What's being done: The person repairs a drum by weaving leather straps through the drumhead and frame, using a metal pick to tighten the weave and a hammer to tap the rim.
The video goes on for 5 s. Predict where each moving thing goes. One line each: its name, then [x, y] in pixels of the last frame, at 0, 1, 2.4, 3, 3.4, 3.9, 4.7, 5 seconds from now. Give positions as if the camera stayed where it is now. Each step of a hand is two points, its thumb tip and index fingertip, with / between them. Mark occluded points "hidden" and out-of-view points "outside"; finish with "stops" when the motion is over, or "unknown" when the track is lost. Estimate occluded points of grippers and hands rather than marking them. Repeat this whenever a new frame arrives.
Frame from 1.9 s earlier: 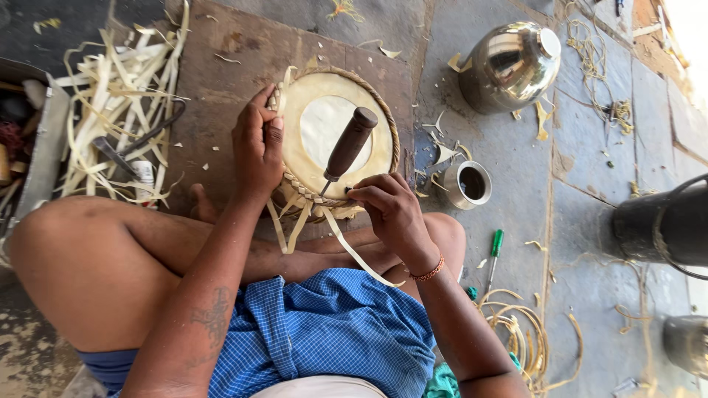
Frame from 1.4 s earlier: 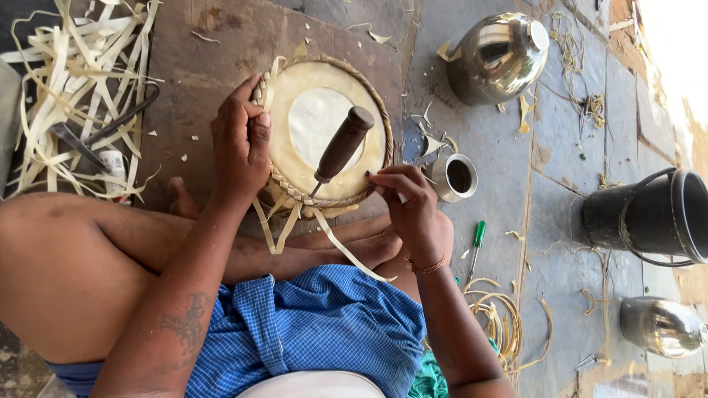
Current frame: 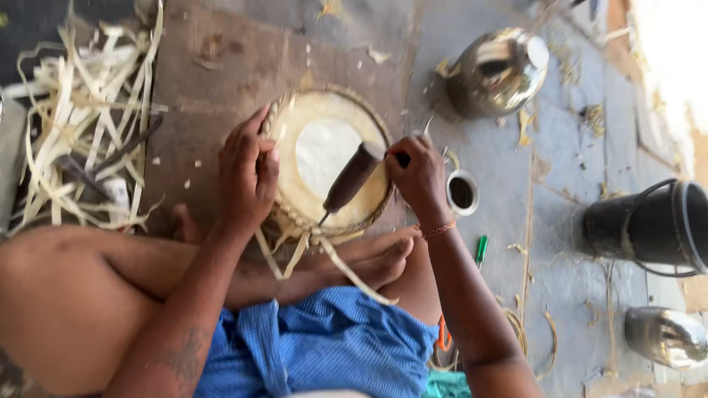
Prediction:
small black wad of cloth: [398, 159] [377, 105] hidden [467, 177] [447, 183] [372, 196] [335, 232] [365, 221]
pale leather strap: [271, 256] [275, 251] [266, 245] [287, 241] [288, 242] [274, 256] [262, 267] [267, 261]
left hand: [275, 146]/[270, 144] [278, 139]/[273, 141] [267, 135]/[261, 138] [266, 130]/[256, 133] [258, 131]/[249, 133] [263, 134]/[258, 135] [268, 144]/[263, 140] [270, 141]/[265, 139]
right hand: [390, 153]/[394, 146] [373, 102]/[375, 95] [341, 85]/[342, 86] [472, 182]/[473, 172] [452, 182]/[449, 178] [386, 205]/[382, 195] [335, 246]/[333, 235] [361, 233]/[368, 225]

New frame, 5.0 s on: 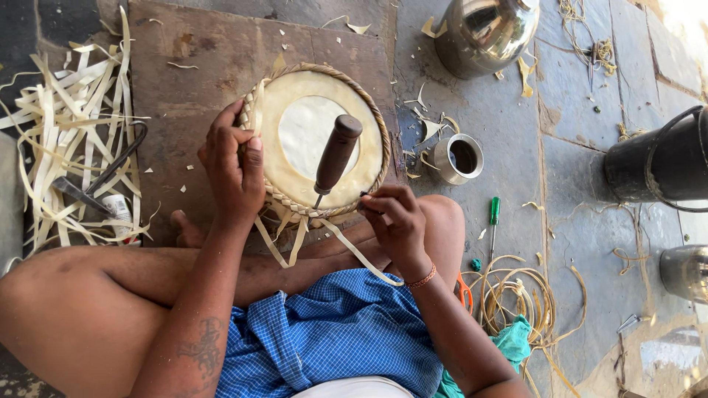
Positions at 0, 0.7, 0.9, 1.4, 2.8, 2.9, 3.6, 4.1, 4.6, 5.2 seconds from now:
small black wad of cloth: [364, 196] [384, 150] [371, 178] [370, 121] hidden hidden hidden hidden [473, 215] [473, 215]
pale leather strap: [277, 249] [295, 232] [294, 231] [301, 226] hidden hidden hidden [212, 157] [236, 324] [297, 338]
left hand: [255, 137]/[252, 136] [257, 127]/[250, 126] [253, 123]/[248, 125] [253, 127]/[247, 130] [258, 133]/[253, 135] [258, 133]/[254, 134] [260, 132]/[251, 137] [213, 169]/[213, 168] [229, 277]/[224, 271] [294, 287]/[292, 284]
right hand: [362, 208]/[366, 199] [390, 154]/[391, 143] [380, 182]/[381, 169] [385, 124]/[382, 113] [299, 58]/[296, 51] [265, 65]/[261, 57] [376, 97]/[373, 90] [471, 219]/[478, 206] [318, 284]/[318, 246] [380, 330]/[363, 322]

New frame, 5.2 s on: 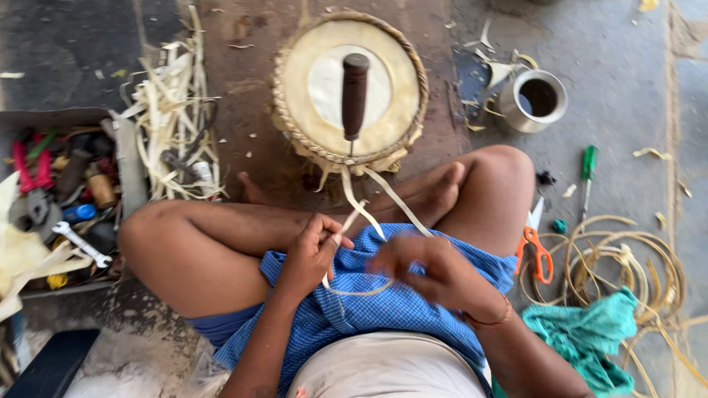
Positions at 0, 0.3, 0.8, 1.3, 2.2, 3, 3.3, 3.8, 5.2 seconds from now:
wooden-handled metal awl: [354, 97] [354, 97] [354, 97] [350, 74] [367, 98] [457, 125] [422, 254] [414, 250] [454, 74]
pale leather strap: [337, 282] [337, 264] [334, 260] [331, 249] [319, 247] [342, 205] [353, 178] [357, 202] [403, 54]
left hand: [337, 237]/[336, 234] [361, 252]/[361, 247] [374, 240]/[374, 237] [334, 192]/[336, 183] [347, 186]/[334, 182] [365, 178]/[366, 158] [366, 183]/[354, 149] [345, 175]/[349, 157] [360, 137]/[356, 123]
right hand: [394, 273]/[376, 262] [394, 224]/[390, 222] [387, 233]/[393, 239] [333, 64]/[344, 42] [361, 71]/[358, 63] [444, 132]/[450, 121] [413, 258]/[411, 234] [382, 131]/[384, 123] [483, 52]/[486, 52]

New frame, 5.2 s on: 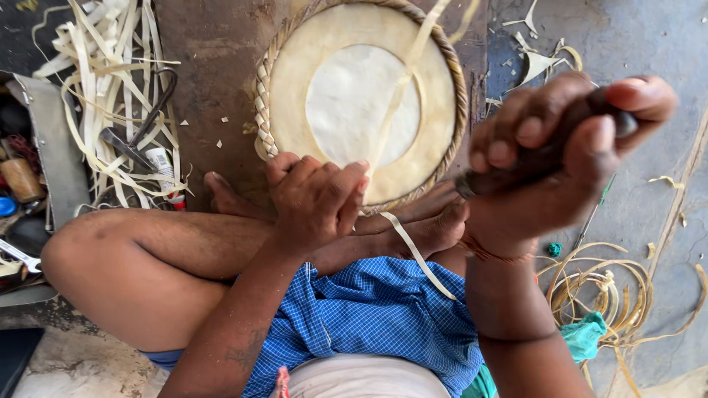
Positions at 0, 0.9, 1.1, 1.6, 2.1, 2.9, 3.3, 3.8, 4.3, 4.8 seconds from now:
wooden-handled metal awl: [537, 155] [365, 109] [360, 144] [392, 165] [392, 165] [392, 165] [392, 165] [392, 165] [392, 165] [397, 181]
pale leather strap: [418, 256] [418, 256] [418, 256] [418, 256] [383, 273] [350, 262] [353, 259] [355, 257] [358, 261] [367, 262]
drum with braided hide head: [361, 105] [356, 91] [365, 85] [378, 115] stops
left hand: [368, 177]/[365, 160] [345, 173]/[349, 151] [346, 173]/[344, 150] [323, 262]/[320, 254] [345, 232]/[352, 234] [382, 263]/[383, 245] [351, 216]/[351, 211] [353, 216]/[352, 212] [366, 222]/[363, 217] [365, 224]/[359, 216]
right hand: [596, 132]/[595, 123] [376, 68]/[353, 79] [370, 69]/[343, 70] [392, 264]/[405, 239] [427, 277]/[419, 278] [390, 260]/[400, 246] [368, 284]/[367, 261] [363, 289]/[361, 269] [365, 287]/[364, 272] [388, 186]/[449, 128]

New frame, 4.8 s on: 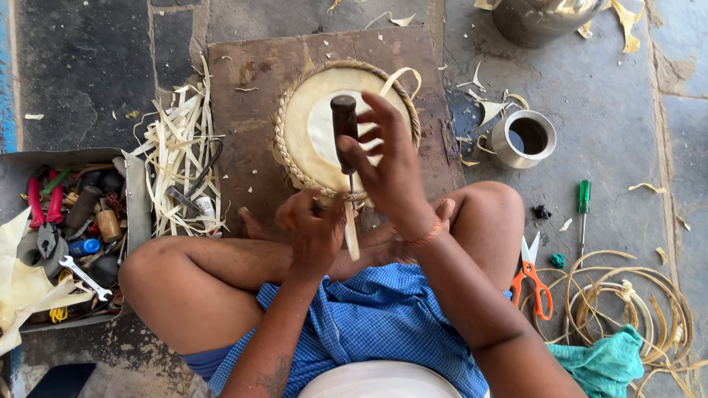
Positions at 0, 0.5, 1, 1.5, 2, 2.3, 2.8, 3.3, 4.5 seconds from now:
wooden-handled metal awl: [345, 134] outside [400, 294] [400, 294] [400, 294] [400, 294] [403, 292] [444, 151] [433, 218]
pale leather strap: [351, 232] [353, 224] [357, 224] [455, 130] [355, 180] [372, 117] [377, 127] stops
left hand: [349, 211]/[340, 196] [349, 209]/[369, 202] [349, 206]/[356, 191] [351, 219]/[356, 200] [358, 206]/[356, 197] [356, 201]/[357, 193] [368, 208]/[368, 192] [371, 207]/[365, 192] [369, 201]/[370, 193]
right hand: [343, 143]/[368, 99] outside [392, 260]/[384, 238] [403, 133]/[405, 130] [374, 180]/[381, 171] [369, 151]/[384, 152] [393, 308]/[381, 293] [485, 145]/[491, 126] [436, 240]/[419, 198]

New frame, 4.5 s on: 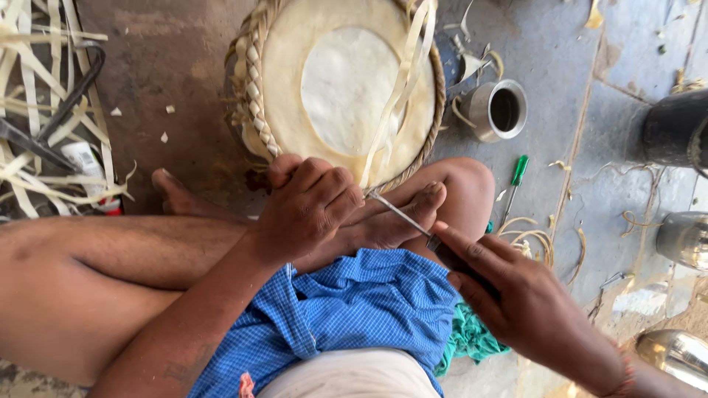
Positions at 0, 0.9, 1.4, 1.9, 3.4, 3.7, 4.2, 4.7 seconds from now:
wooden-handled metal awl: [465, 265] [428, 282] [434, 335] [439, 354] outside stops
pale leather strap: [407, 83] [407, 83] [407, 83] [419, 90] [450, 363] [435, 324] [414, 316] [433, 288]
drum with braided hide head: [345, 91] [394, 122] [442, 175] stops
left hand: [352, 199]/[357, 192] [363, 204]/[356, 198] [358, 169]/[360, 156] [393, 96]/[383, 98] [388, 277]/[413, 255] [364, 215]/[392, 199] [380, 285]/[380, 266] [418, 292]/[397, 291]
right hand: [451, 280]/[433, 218] [392, 281]/[404, 241] [399, 274]/[378, 230] [387, 278]/[369, 233] [430, 283]/[406, 243] [408, 315]/[386, 307] [393, 311]/[383, 298] [409, 286]/[399, 286]

